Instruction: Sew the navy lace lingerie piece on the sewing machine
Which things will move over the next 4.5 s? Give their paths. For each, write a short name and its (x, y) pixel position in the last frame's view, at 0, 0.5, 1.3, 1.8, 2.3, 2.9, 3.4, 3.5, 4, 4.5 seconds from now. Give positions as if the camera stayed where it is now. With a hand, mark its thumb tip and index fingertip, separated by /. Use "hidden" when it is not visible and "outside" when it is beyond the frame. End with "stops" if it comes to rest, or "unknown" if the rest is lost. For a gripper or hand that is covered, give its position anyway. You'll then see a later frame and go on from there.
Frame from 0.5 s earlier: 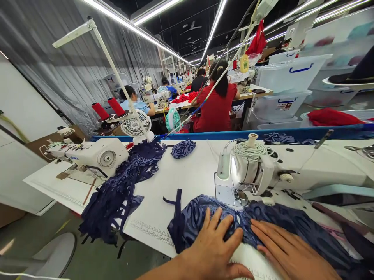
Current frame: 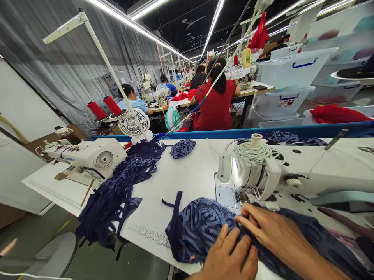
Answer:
navy lace lingerie piece: (241, 230) (240, 229) (242, 225) (242, 220) (242, 215) (242, 226) (240, 233) (240, 233) (240, 232) (241, 224)
left hand: (267, 276)/(253, 245) (258, 266)/(256, 253) (256, 263)/(252, 245) (241, 238)/(240, 236) (241, 238)/(243, 222) (235, 224)/(234, 218) (241, 223)/(233, 214) (240, 222)/(234, 213) (237, 220)/(234, 217) (239, 223)/(234, 219)
right hand: (238, 214)/(245, 218) (235, 211)/(245, 215) (247, 214)/(246, 213) (252, 230)/(247, 222) (259, 229)/(243, 219) (251, 222)/(241, 208) (242, 218)/(236, 213) (243, 218)/(240, 218) (242, 218)/(241, 217) (253, 219)/(244, 214)

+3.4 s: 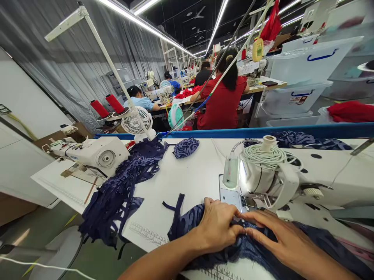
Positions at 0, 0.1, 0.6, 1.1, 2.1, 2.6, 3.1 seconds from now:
navy lace lingerie piece: (245, 240) (245, 240) (245, 239) (247, 231) (246, 229) (252, 234) (254, 234)
left hand: (246, 230)/(238, 219) (246, 229)/(238, 218) (242, 226)/(239, 223) (244, 229)/(239, 225) (243, 250)/(251, 241) (218, 273)/(229, 270) (227, 257)/(248, 251)
right hand: (248, 225)/(242, 218) (249, 224)/(245, 224) (248, 224)/(246, 223) (259, 226)/(250, 220) (278, 237)/(242, 218) unknown

